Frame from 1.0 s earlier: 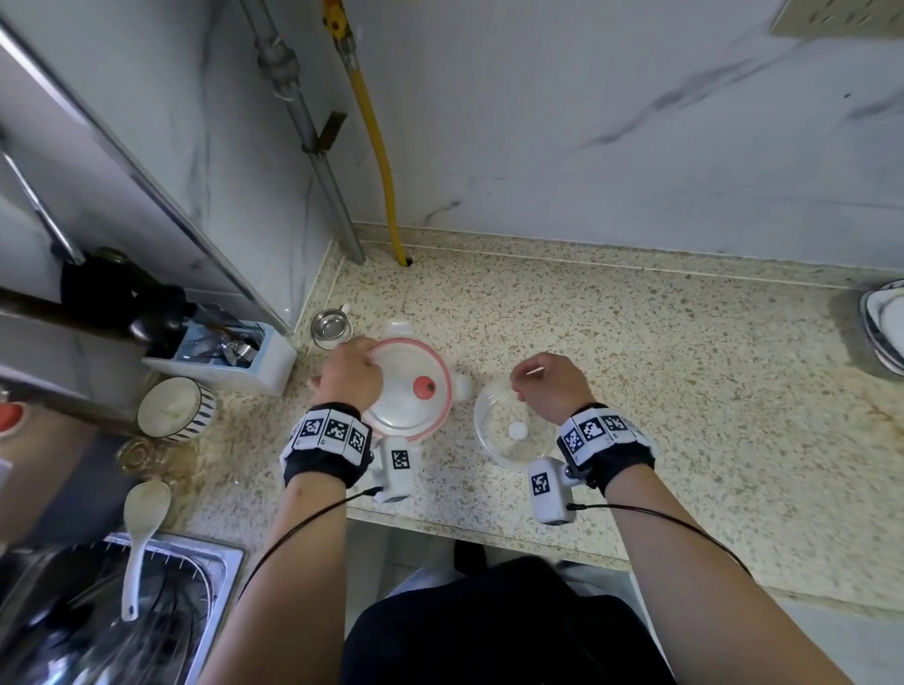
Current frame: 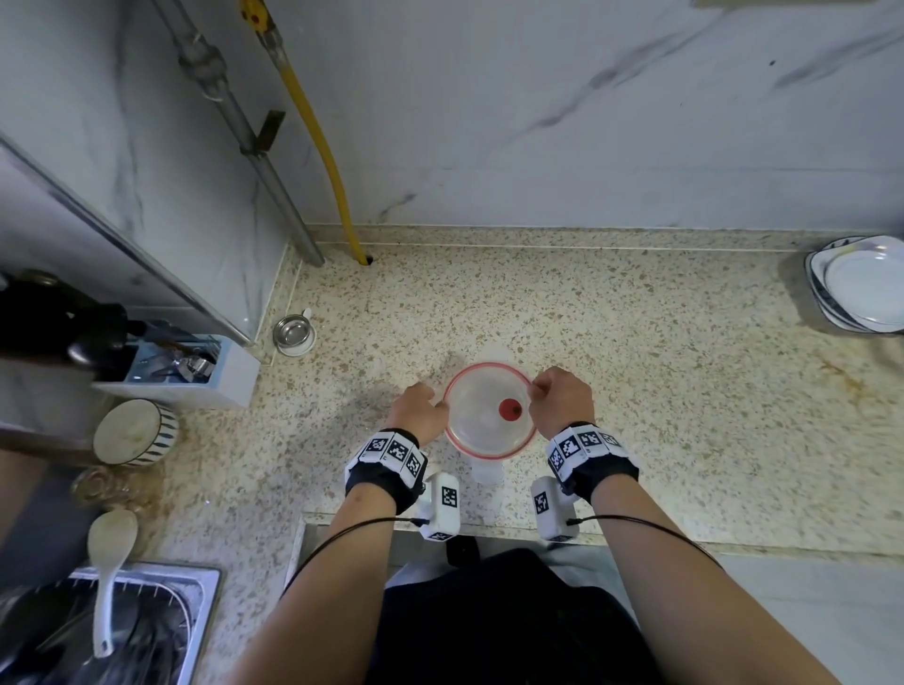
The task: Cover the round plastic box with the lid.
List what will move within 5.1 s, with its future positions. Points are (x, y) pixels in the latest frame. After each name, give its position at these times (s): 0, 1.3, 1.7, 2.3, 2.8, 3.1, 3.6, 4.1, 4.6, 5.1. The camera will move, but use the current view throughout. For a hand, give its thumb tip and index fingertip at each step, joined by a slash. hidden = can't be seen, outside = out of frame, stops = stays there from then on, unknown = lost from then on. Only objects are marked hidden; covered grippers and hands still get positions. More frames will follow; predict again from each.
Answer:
round clear lid with red rim: (489, 410) (498, 400) (499, 401) (511, 365) (526, 360) (508, 363) (499, 383) (502, 387) (509, 392) (586, 339)
round clear plastic box: (489, 415) (499, 405) (499, 406) (512, 373) (525, 368) (508, 371) (500, 389) (503, 392) (511, 398) (597, 354)
left hand: (444, 403)/(432, 396) (444, 393)/(450, 401) (444, 397)/(450, 406) (451, 362)/(449, 352) (455, 364)/(456, 352) (462, 356)/(456, 340) (450, 381)/(448, 392) (452, 393)/(455, 406) (466, 398)/(463, 383) (517, 331)/(526, 328)
right hand: (537, 387)/(536, 393) (544, 382)/(549, 383) (548, 388)/(548, 390) (536, 403)/(532, 416) (554, 376)/(589, 377) (549, 385)/(551, 367) (547, 393)/(534, 363) (552, 391)/(544, 359) (568, 394)/(555, 384) (657, 341)/(654, 364)

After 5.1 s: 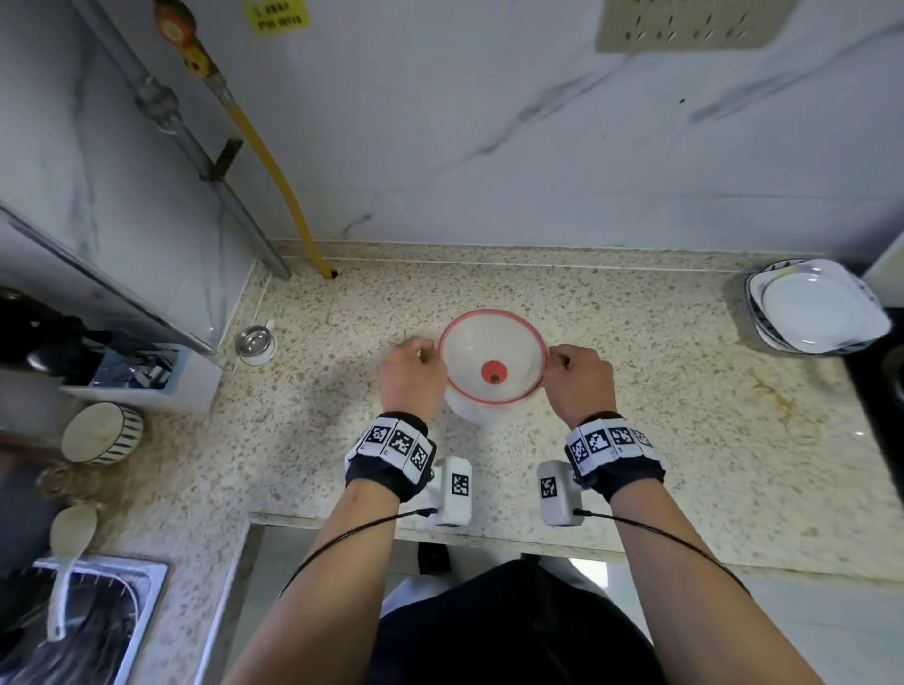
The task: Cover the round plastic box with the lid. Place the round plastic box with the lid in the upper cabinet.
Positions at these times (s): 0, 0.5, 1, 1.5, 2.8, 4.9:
round clear lid with red rim: (492, 357) (606, 280) (800, 151) hidden hidden hidden
round clear plastic box: (490, 373) (602, 317) (761, 255) hidden hidden hidden
left hand: (428, 349)/(440, 346) (514, 274)/(524, 302) (587, 144)/(619, 195) unknown
right hand: (558, 361)/(550, 382) (709, 287)/(668, 283) outside unknown

